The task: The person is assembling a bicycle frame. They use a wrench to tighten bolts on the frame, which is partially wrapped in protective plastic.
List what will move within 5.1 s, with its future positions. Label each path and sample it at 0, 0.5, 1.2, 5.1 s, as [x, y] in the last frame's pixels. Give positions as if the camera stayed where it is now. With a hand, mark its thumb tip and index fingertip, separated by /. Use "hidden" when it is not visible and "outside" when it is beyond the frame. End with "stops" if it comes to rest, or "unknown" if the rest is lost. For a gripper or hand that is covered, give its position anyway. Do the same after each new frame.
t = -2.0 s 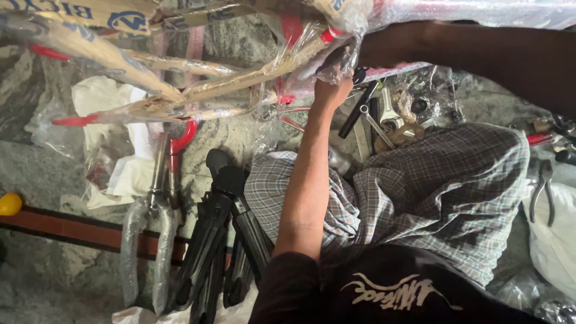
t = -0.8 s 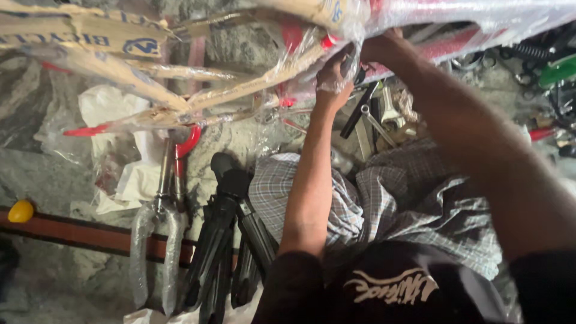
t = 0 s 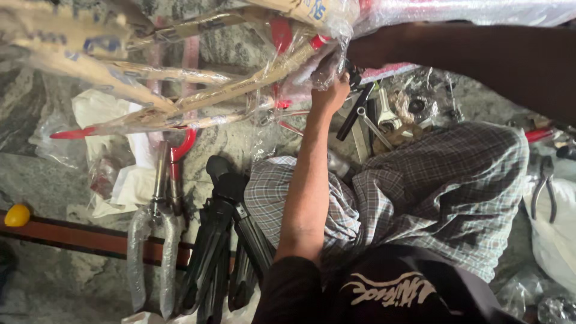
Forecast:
red bicycle frame wrapped in plastic and cardboard: [265, 56] [270, 51] [267, 57] [245, 83]
left hand: [346, 73]/[338, 52] [345, 69]/[339, 53] [348, 73]/[340, 54] [332, 155]/[319, 148]
right hand: [361, 77]/[354, 66] [342, 63]/[344, 50] [357, 67]/[351, 57] [388, 66]/[378, 41]

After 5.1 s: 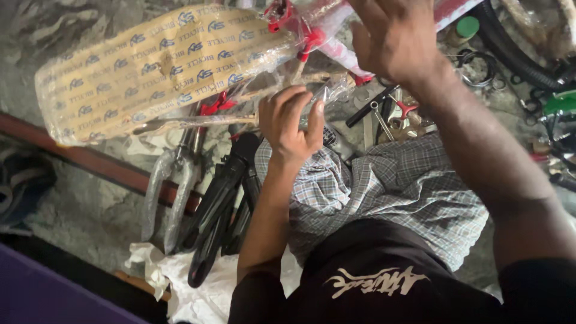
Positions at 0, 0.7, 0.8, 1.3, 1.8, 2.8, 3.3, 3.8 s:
left hand: [319, 102]/[308, 94] [449, 128]/[468, 109] [444, 130]/[457, 117] [422, 149]/[425, 141] [415, 148]/[415, 144] [396, 109]/[391, 112] stops
right hand: [373, 33]/[365, 8] [453, 137]/[458, 125] [450, 142]/[448, 130] [476, 132]/[473, 130] [471, 119]/[478, 118] [411, 116]/[412, 114] [408, 117]/[406, 112] [409, 118]/[406, 115]

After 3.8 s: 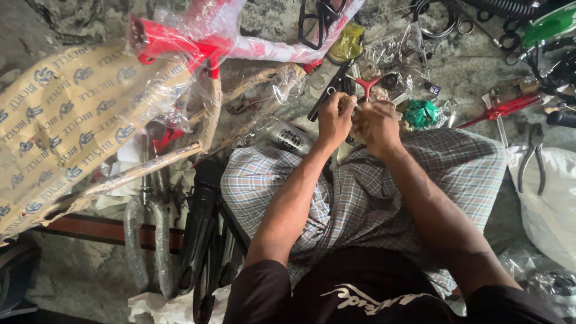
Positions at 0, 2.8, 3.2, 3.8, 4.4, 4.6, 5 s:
red bicycle frame wrapped in plastic and cardboard: [162, 76] [169, 84] [184, 87] [194, 92] [200, 96] [204, 94] [209, 86]
silver seat clamp bolt: [357, 105] hidden [169, 29] [179, 37] [191, 54] hidden hidden
right hand: [369, 105]/[365, 102] [161, 32]/[162, 27] [167, 31]/[191, 37] [181, 30]/[185, 32] [251, 54]/[257, 60] [320, 106]/[320, 104] [320, 107]/[315, 100]

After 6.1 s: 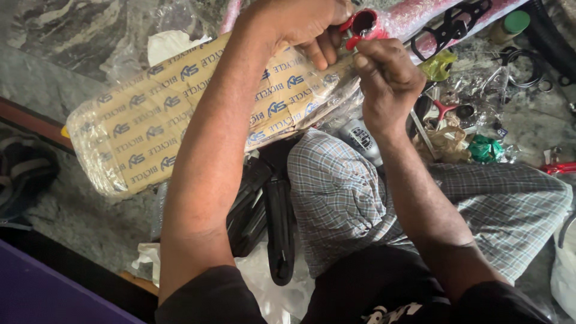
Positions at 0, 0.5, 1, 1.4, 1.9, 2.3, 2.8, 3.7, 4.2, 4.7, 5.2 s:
red bicycle frame wrapped in plastic and cardboard: [320, 81] [323, 81] [321, 75] [326, 75] [324, 75] [318, 75] [315, 72] [314, 69] [313, 66] [312, 64] [319, 70]
silver seat clamp bolt: [349, 34] [351, 35] [351, 29] [354, 34] [352, 30] [352, 30] [353, 26] stops
small metal nut: hidden hidden hidden [388, 69] [370, 56] [362, 49] [362, 43] [361, 40] [362, 38] [362, 34] hidden
left hand: [349, 11]/[349, 31] [348, 20]/[351, 37] [345, 2]/[347, 25] [348, 10]/[354, 22] [346, 9]/[350, 23] [347, 10]/[353, 23] [349, 6]/[354, 20] [349, 2]/[350, 21] [351, 1]/[353, 14] [349, 2]/[353, 16] [353, 5]/[353, 25]
right hand: [362, 58]/[363, 49] [354, 53]/[362, 52] [409, 103]/[403, 93] [395, 74]/[380, 64] [377, 65]/[381, 50] [360, 57]/[369, 58] [353, 44]/[371, 40] [360, 60]/[370, 46] [358, 59]/[369, 45] [362, 42]/[375, 45] [360, 42]/[376, 44]

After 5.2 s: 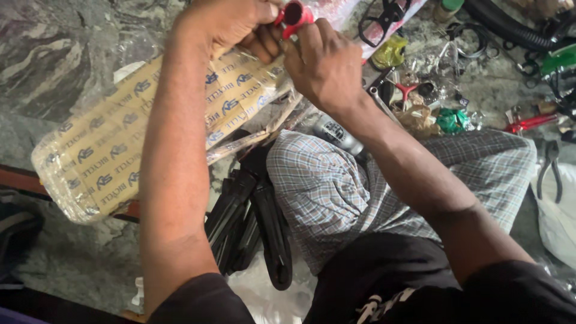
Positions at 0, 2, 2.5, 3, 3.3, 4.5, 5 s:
red bicycle frame wrapped in plastic and cardboard: [261, 76] [264, 88] [282, 75] [280, 71] [277, 85] hidden hidden
slim silver ring wrench: [385, 108] [385, 108] [385, 108] [400, 101] [392, 84] [424, 88] [387, 124]
black seat post: hidden hidden hidden [296, 18] [278, 10] hidden hidden
right hand: [288, 42]/[303, 41] [304, 36]/[305, 17] [428, 97]/[425, 96] [398, 109]/[399, 101] [393, 91]/[391, 83] [419, 83]/[418, 84] [382, 122]/[379, 116]

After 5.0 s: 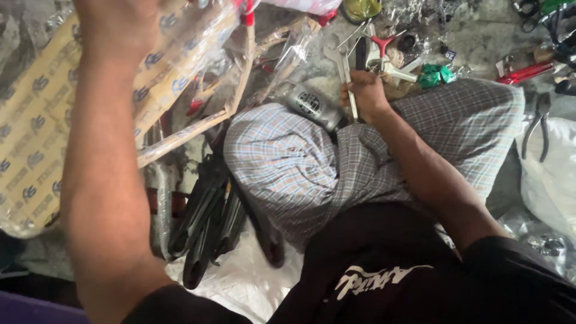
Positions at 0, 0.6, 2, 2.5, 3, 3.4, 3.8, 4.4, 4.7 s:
red bicycle frame wrapped in plastic and cardboard: hidden [190, 50] hidden [182, 81] [167, 77] stops
slim silver ring wrench: [350, 93] [353, 104] [336, 91] stops
steel spanner: hidden hidden hidden hidden [240, 40] [189, 28] [236, 47] [206, 41] [226, 25]
black seat post: hidden hidden hidden hidden outside [123, 1] stops
right hand: [352, 89]/[348, 83] [350, 90]/[346, 84] [364, 38]/[358, 47] [236, 20]/[221, 15] [237, 36]/[246, 17] [197, 33]/[213, 0] [223, 52]/[239, 40] [196, 40]/[211, 47] [256, 39]/[267, 11]

